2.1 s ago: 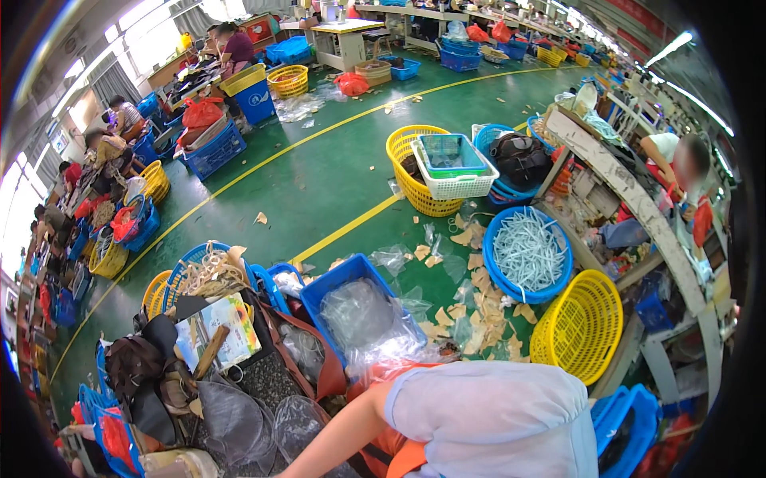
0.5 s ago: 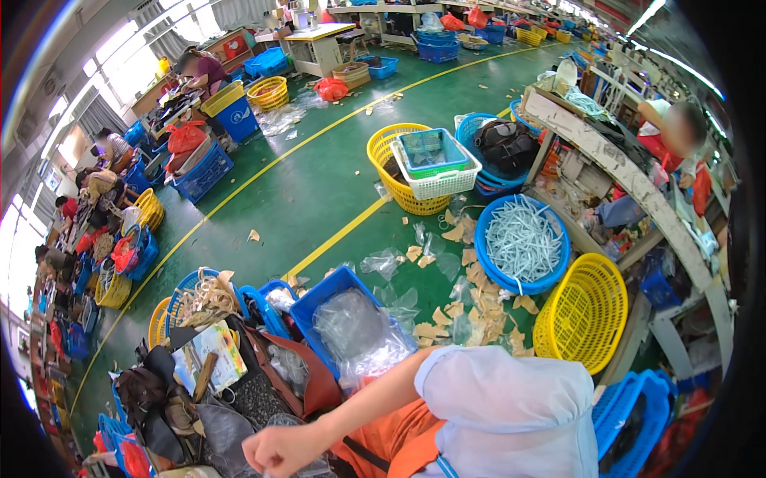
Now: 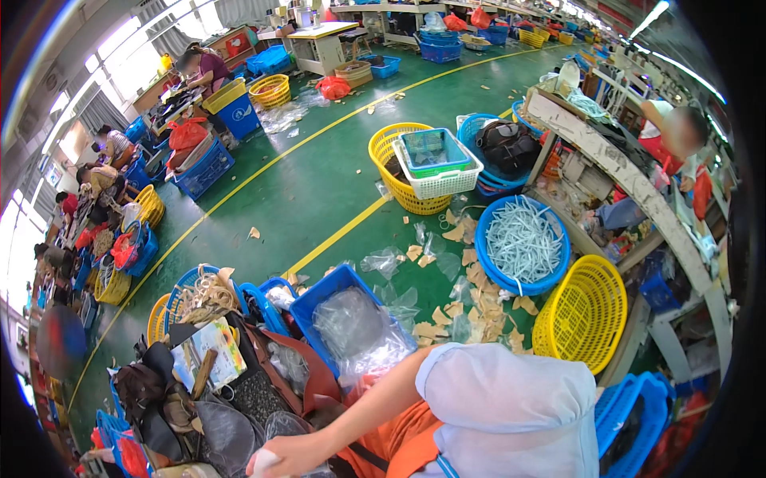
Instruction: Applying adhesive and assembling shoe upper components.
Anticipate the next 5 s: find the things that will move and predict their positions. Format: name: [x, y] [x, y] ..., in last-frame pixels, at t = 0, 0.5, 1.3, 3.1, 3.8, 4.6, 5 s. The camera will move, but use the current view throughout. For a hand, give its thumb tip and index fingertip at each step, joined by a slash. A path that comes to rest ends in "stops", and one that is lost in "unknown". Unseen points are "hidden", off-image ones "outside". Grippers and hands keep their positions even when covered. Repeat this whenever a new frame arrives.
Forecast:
white crescent toe stiffener: [263, 462] outside outside outside outside hidden hidden
dark brown lining piece: [227, 436] [227, 436] [227, 436] outside outside outside outside
left hand: outside/[293, 476] outside outside outside outside outside outside
right hand: outside/[249, 471] outside outside outside [297, 470]/[290, 472] outside outside

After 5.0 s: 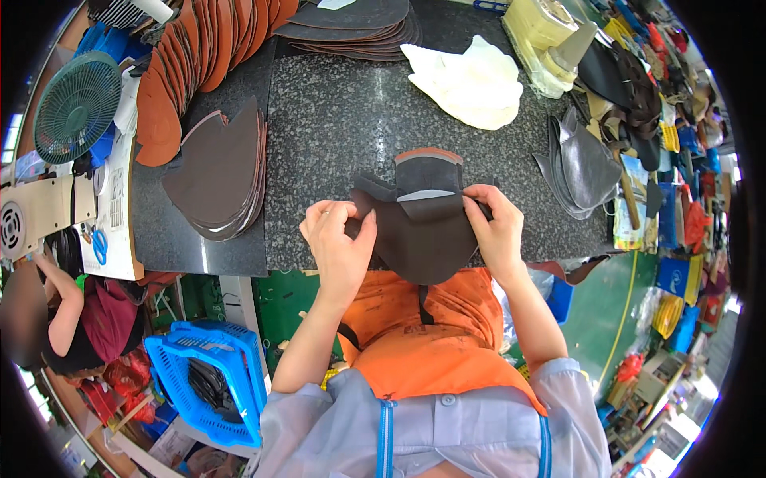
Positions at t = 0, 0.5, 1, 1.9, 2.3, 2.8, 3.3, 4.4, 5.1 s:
dark brown lining piece: [421, 237] [421, 223] [449, 224] [423, 216] hidden hidden hidden hidden hidden
black shoe upper with grey patch: [346, 11] [346, 11] [346, 11] [360, 23] [461, 208] [463, 225] stops
white crescent toe stiffener: hidden hidden hidden [466, 83] [461, 80] [544, 14] [496, 134] [441, 156] [493, 172]
left hand: [371, 217]/[359, 217] [415, 249]/[429, 234] [444, 239]/[456, 180] [383, 63]/[382, 36] [392, 251]/[398, 231] [487, 155]/[472, 100] [498, 234]/[497, 166] [399, 155]/[380, 112] [443, 216]/[455, 187]
right hand: [467, 201]/[469, 194] [471, 201]/[476, 185] [492, 196]/[502, 175] [468, 109]/[466, 96] [462, 111]/[458, 109] [595, 39]/[588, 28] [525, 160]/[520, 153] [516, 167]/[532, 155] [470, 219]/[477, 214]

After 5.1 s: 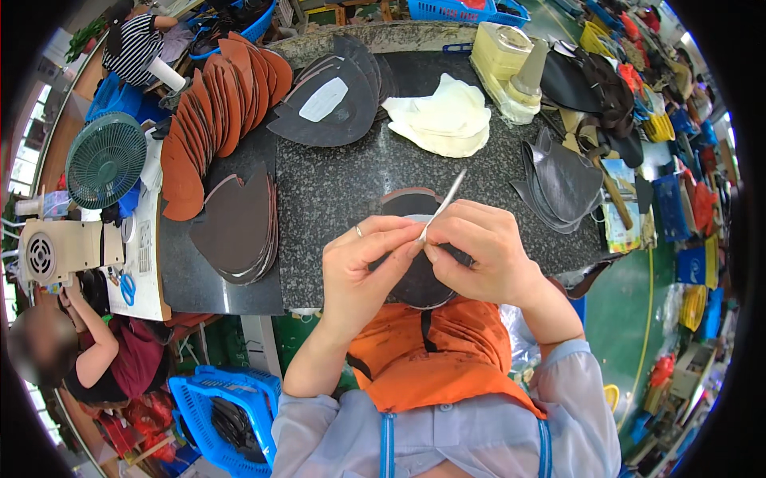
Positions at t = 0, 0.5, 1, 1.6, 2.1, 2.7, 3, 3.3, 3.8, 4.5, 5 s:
white crescent toe stiffener: [443, 206] [336, 203] [456, 219] [424, 274] [431, 278] stops
white crescent toe stiffener: hidden hidden hidden hidden hidden [475, 253] [489, 254] [430, 233] [496, 210] [379, 198] [337, 173]
black shoe upper with grey patch: [328, 105] [328, 105] [328, 105] [328, 105] [328, 105] [328, 105] [328, 105] [328, 105] [316, 111] [321, 150] [327, 147]
left hand: [414, 247]/[419, 223] [284, 205]/[293, 205] [415, 254]/[422, 235] [388, 266]/[382, 236] [384, 262]/[371, 229] [441, 255]/[454, 232] [451, 254]/[461, 229] [376, 182]/[387, 179] [335, 153]/[330, 111] [350, 203]/[346, 176] [302, 168]/[296, 160]
right hand: [434, 247]/[437, 241] [476, 213]/[482, 209] [432, 249]/[427, 251] [455, 265]/[462, 258] [476, 238]/[508, 239] [459, 251]/[453, 248] [476, 256]/[482, 248] [437, 311]/[453, 300] [488, 208]/[478, 201] [405, 215]/[401, 201] [356, 158]/[363, 151]

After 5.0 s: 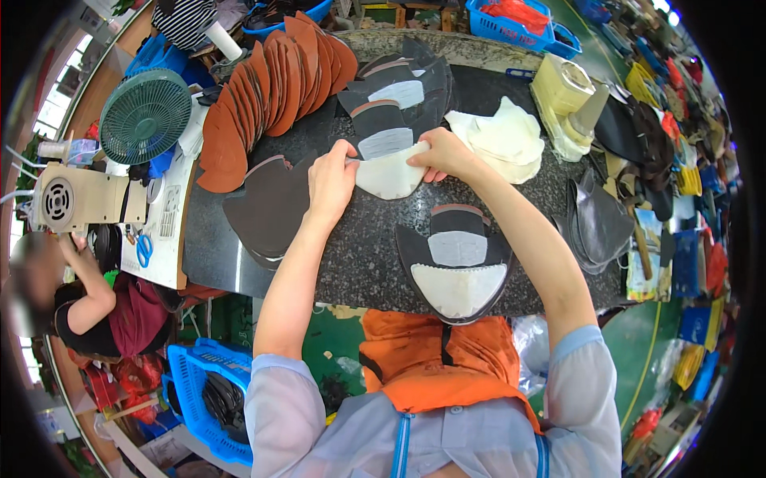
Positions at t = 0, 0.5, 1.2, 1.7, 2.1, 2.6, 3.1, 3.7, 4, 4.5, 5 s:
dark brown lining piece: [598, 221] [598, 221] [604, 226] [529, 267] [514, 246] [520, 214] [518, 271] [478, 299] [456, 285] [460, 269] [491, 261]
clear plastic backing film: hidden hidden hidden [542, 258] [526, 242] [531, 237] [573, 274] [562, 280] stops
left hand: [355, 163]/[350, 154] [453, 333]/[475, 284] [461, 329]/[487, 302] [491, 281]/[493, 267] [484, 254]/[488, 252] [502, 251]/[506, 239] [518, 316]/[525, 296] [422, 281]/[422, 285] [407, 249]/[396, 249] [453, 310]/[468, 293] [452, 275]/[468, 213]
right hand: [411, 163]/[417, 158] [587, 252]/[591, 235] [599, 273]/[598, 267] [498, 277]/[493, 271] [501, 264]/[497, 269] [514, 251]/[526, 241] [553, 286]/[524, 276] [512, 283]/[508, 279] [489, 275]/[491, 266] [494, 261]/[505, 253] [549, 240]/[561, 237]

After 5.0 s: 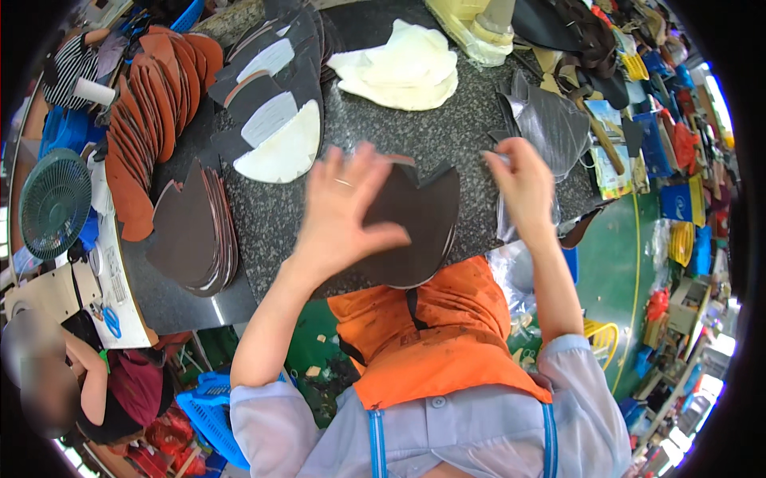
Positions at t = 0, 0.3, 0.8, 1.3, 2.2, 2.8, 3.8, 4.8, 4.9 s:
white crescent toe stiffener: [284, 152] [281, 146] [401, 253] [434, 281] [434, 281] [434, 281] hidden hidden hidden
black shoe upper with grey patch: [270, 123] [265, 127] [389, 224] [397, 215] stops
dark brown lining piece: [551, 124] [551, 124] [543, 125] [506, 155] [449, 180] [436, 179] [431, 250] [385, 230] [388, 234]
clear plastic backing film: [515, 215] [515, 215] [540, 222] hidden hidden hidden hidden hidden hidden
clear plastic backing film: hidden hidden hidden [503, 153] [451, 171] [430, 182] [522, 212] hidden hidden
left hand: [388, 235]/[379, 161] [287, 175]/[278, 148] [411, 292]/[419, 263] [453, 257]/[449, 222] [413, 199]/[418, 200] [397, 186]/[398, 177] [374, 250]/[378, 231] [386, 255]/[395, 239] [397, 258]/[410, 226]
right hand: [490, 159]/[503, 152] [541, 209]/[544, 196] [558, 182]/[551, 165] [488, 197]/[483, 192] [439, 214]/[432, 211] [441, 194]/[448, 189] [492, 198]/[461, 193] [432, 210]/[445, 200] [440, 200]/[450, 191]

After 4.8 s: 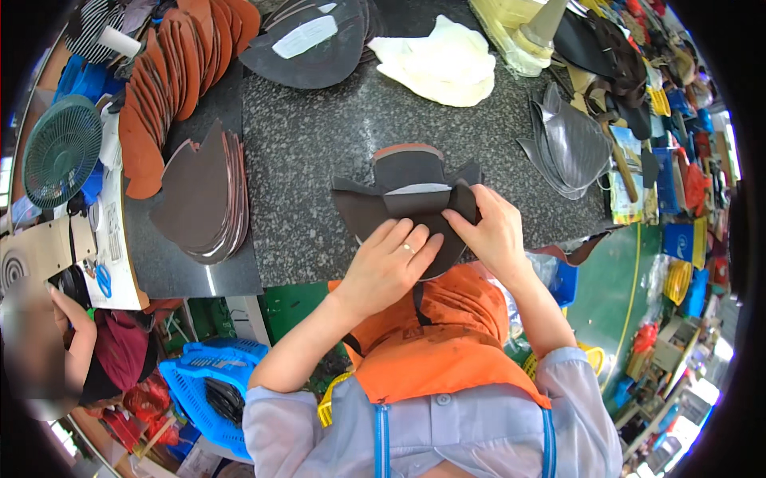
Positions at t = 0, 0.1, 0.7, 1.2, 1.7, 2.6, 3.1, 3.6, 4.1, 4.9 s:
black shoe upper with grey patch: [309, 45] [309, 45] [310, 36] [344, 131] [414, 210] stops
white crescent toe stiffener: hidden hidden [440, 61] [440, 61] [427, 57] [434, 64] outside [431, 57] [438, 54] [331, 132]
left hand: [404, 244]/[417, 228] [414, 249]/[433, 219] [351, 71]/[340, 28] [371, 204]/[361, 137] [445, 139]/[430, 90] [438, 128]/[434, 87] [433, 117]/[424, 75] [417, 83]/[412, 64] [353, 108]/[356, 116] [315, 154]/[312, 153]
right hand: [456, 207]/[470, 198] [464, 198]/[475, 191] [477, 193]/[476, 180] [425, 202]/[419, 168] [440, 83]/[443, 80] [453, 53]/[450, 47] outside [434, 94]/[422, 88] [435, 85]/[445, 84] [420, 112]/[437, 109]

